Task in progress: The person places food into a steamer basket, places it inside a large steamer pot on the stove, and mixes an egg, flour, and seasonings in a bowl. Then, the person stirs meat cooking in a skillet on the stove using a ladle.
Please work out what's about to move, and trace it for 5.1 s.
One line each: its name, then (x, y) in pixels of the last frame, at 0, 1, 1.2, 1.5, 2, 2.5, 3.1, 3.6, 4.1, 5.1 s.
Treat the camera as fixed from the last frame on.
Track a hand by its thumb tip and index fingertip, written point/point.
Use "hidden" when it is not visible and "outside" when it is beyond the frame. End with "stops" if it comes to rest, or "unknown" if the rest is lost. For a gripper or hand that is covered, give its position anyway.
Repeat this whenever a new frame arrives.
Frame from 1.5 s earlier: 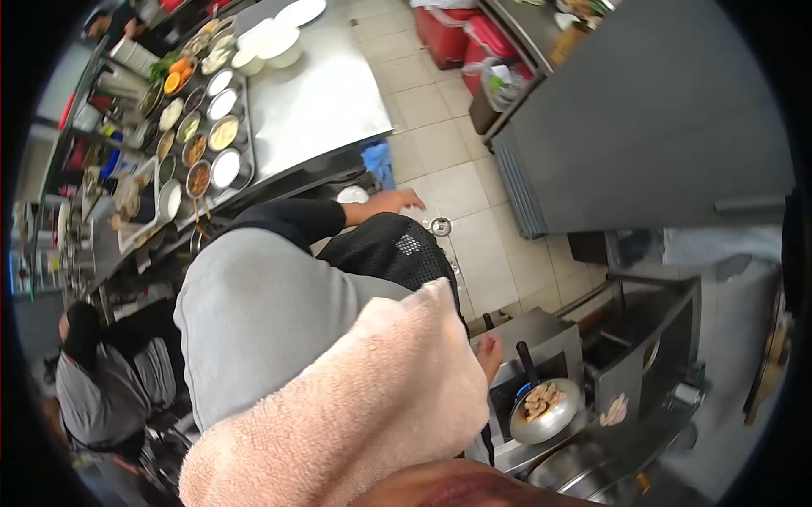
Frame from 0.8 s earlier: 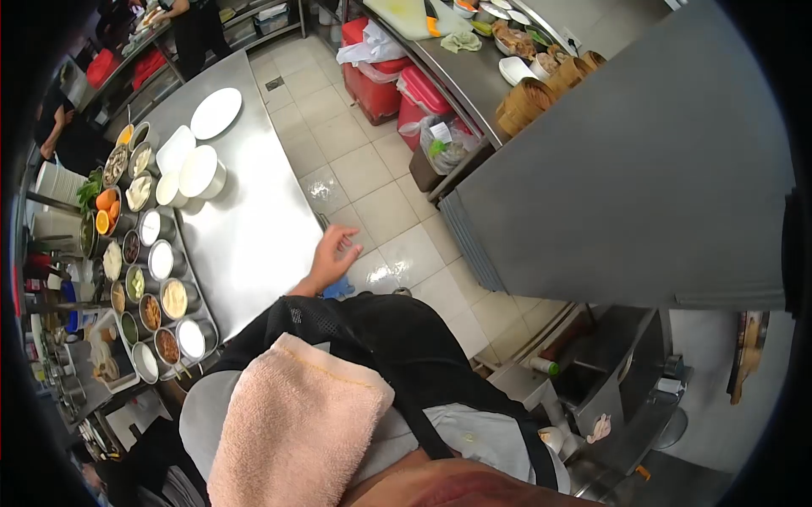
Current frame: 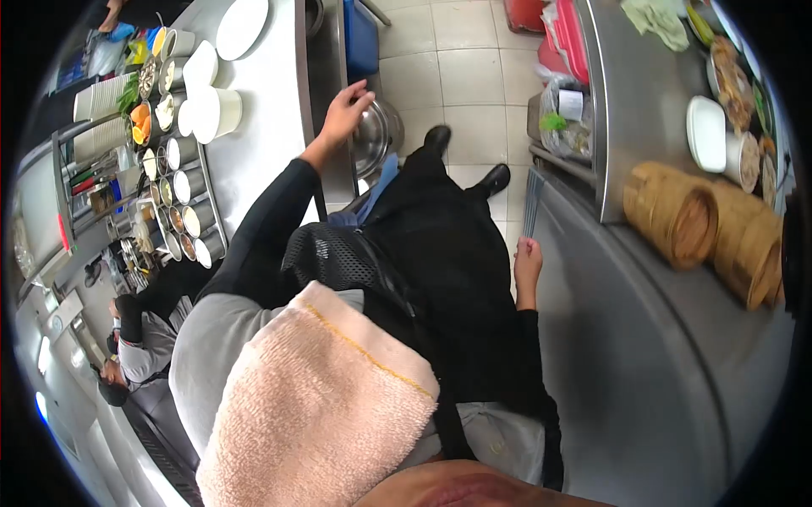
steel mixing bowl: (312, 15) (304, 18) (307, 14) outside outside hidden hidden hidden hidden hidden
pale green cloth: (656, 19) (656, 19) (656, 19) (656, 19) (657, 14) hidden (672, 42) outside stops
left hand: (370, 93)/(367, 85) (325, 26)/(322, 29) (322, 31)/(317, 34) (331, 14)/(329, 13) outside outside unknown
right hand: (522, 237)/(521, 241) (525, 179)/(524, 183) (531, 170)/(530, 176) (541, 115)/(542, 121) (663, 14)/(680, 15) unknown

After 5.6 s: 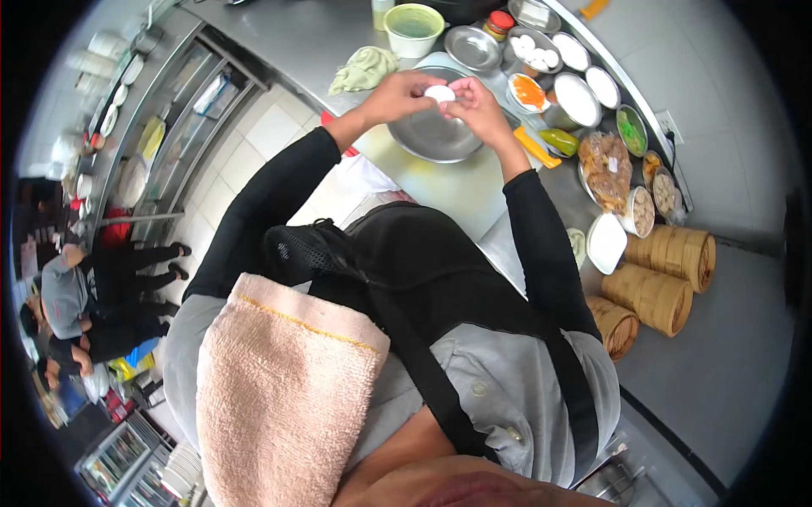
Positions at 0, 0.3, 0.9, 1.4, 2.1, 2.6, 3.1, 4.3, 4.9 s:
white egg: (439, 94) (432, 110) (439, 107) (450, 90) (454, 365) hidden hidden hidden hidden
plastic flour tub with colorful label: hidden hidden hidden hidden hidden hidden hidden (445, 23) (382, 84)
left hand: (431, 107)/(443, 87) (429, 120)/(435, 102) (427, 116)/(440, 97) (428, 74)/(426, 74) (297, 157)/(294, 156) (312, 138)/(300, 120) (283, 151)/(267, 142) outside (322, 81)/(346, 72)
right hand: (445, 106)/(448, 89) (431, 117)/(437, 104) (444, 116)/(445, 102) (445, 91)/(446, 84) (454, 358)/(460, 354) (553, 306)/(549, 309) (709, 139)/(708, 135) unknown

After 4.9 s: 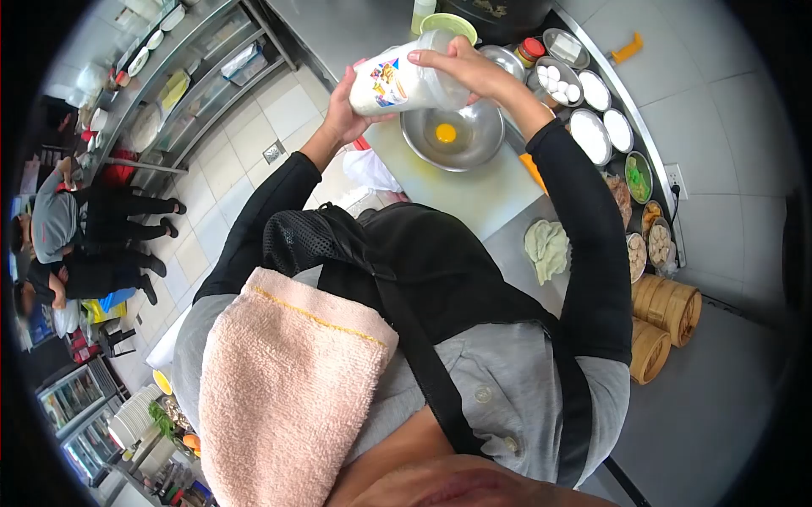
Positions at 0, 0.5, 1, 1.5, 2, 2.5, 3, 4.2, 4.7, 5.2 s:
plastic flour tub with colorful label: (403, 80) (392, 69) (405, 90) (406, 96) (408, 96) (411, 98) (415, 98) stops
clear plastic lid: (447, 71) (417, 56) (437, 37) (439, 59) (440, 59) (444, 64) (445, 62) (461, 60) stops
left hand: (347, 66)/(373, 63) (340, 62)/(382, 65) (345, 63)/(369, 67) (352, 66)/(362, 63) (355, 64)/(363, 59) (359, 66)/(365, 59) (365, 65)/(370, 59) stops
right hand: (413, 59)/(448, 58) (421, 90)/(416, 36) (433, 48)/(436, 21) (435, 64)/(445, 30) (432, 69)/(439, 37) (442, 69)/(449, 39) (434, 79)/(444, 40) (449, 74)/(461, 40) (447, 77)/(458, 41) (452, 77)/(466, 41)

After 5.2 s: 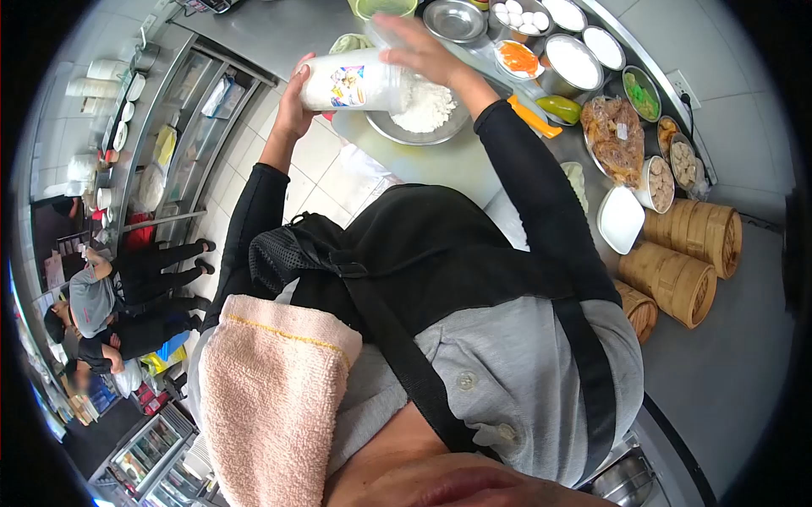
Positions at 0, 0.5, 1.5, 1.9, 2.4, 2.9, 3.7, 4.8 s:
plastic flour tub with colorful label: (355, 82) (354, 84) (348, 78) (315, 66) (354, 85) (355, 83) (339, 74) outside
clear plastic lid: (390, 34) (398, 19) (422, 28) (418, 24) (378, 35) (379, 33) (401, 7) outside
left hand: (306, 68)/(316, 57) (301, 69)/(312, 57) (289, 82)/(319, 76) (296, 86)/(339, 74) (303, 65)/(320, 54) (302, 72)/(317, 61) (290, 89)/(325, 77) (295, 2)/outside
right hand: (385, 49)/(389, 8) (389, 46)/(390, 6) (418, 25)/outside (415, 31)/outside (381, 44)/(377, 3) (387, 46)/(383, 10) (400, 22)/outside (373, 32)/outside

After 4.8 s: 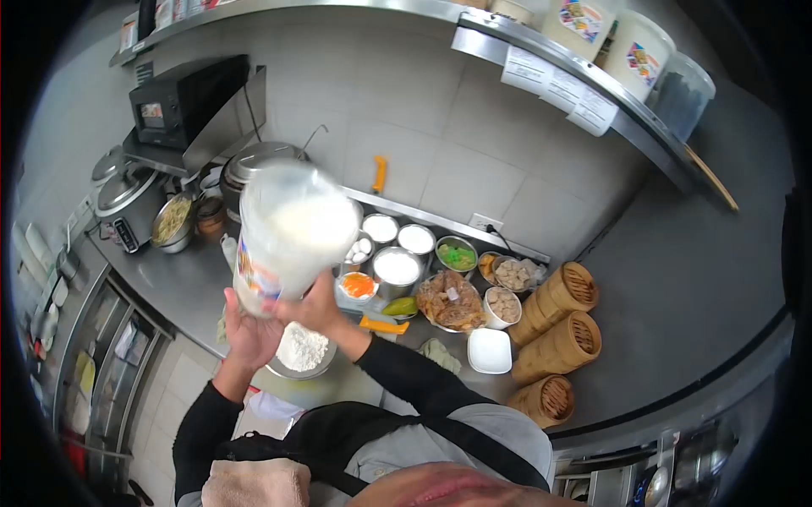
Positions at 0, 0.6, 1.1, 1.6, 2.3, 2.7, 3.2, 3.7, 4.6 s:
steel mixing bowl: (301, 347) (301, 347) (301, 347) (336, 356) outside outside hidden hidden hidden
left hand: (222, 289)/(263, 262) (240, 366)/(237, 357) (271, 363)/(273, 365) (296, 355)/(305, 348) (441, 499)/(448, 495) outside outside outside outside
right hand: (266, 310)/(296, 232) (487, 4)/outside (431, 207)/(448, 176) (404, 418)/(420, 413) unknown

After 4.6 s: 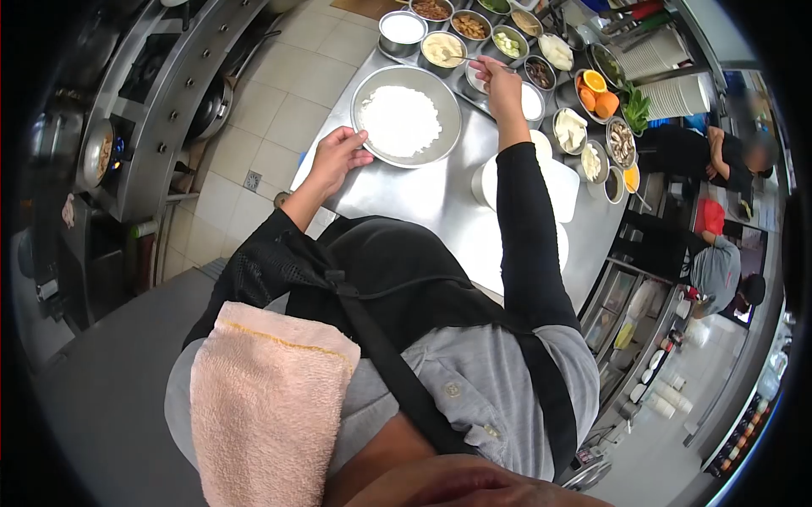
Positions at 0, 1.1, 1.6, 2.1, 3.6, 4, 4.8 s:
steel mixing bowl: (406, 117) (407, 112) (405, 110) (402, 119) (122, 230) (84, 243) (62, 228)
small metal spoon: (463, 58) (462, 59) (469, 68) (639, 98) hidden hidden hidden
left hand: (364, 132)/(356, 139) (361, 127)/(355, 134) (362, 127)/(354, 134) (361, 144)/(361, 140) (139, 248)/(140, 248) (95, 258)/(96, 257) (94, 241)/(95, 248)
right hand: (488, 60)/(478, 59) (487, 64)/(476, 62) (497, 74)/(485, 71) (649, 90)/(636, 87) (215, 156)/(216, 142) (145, 117)/(145, 109) unknown

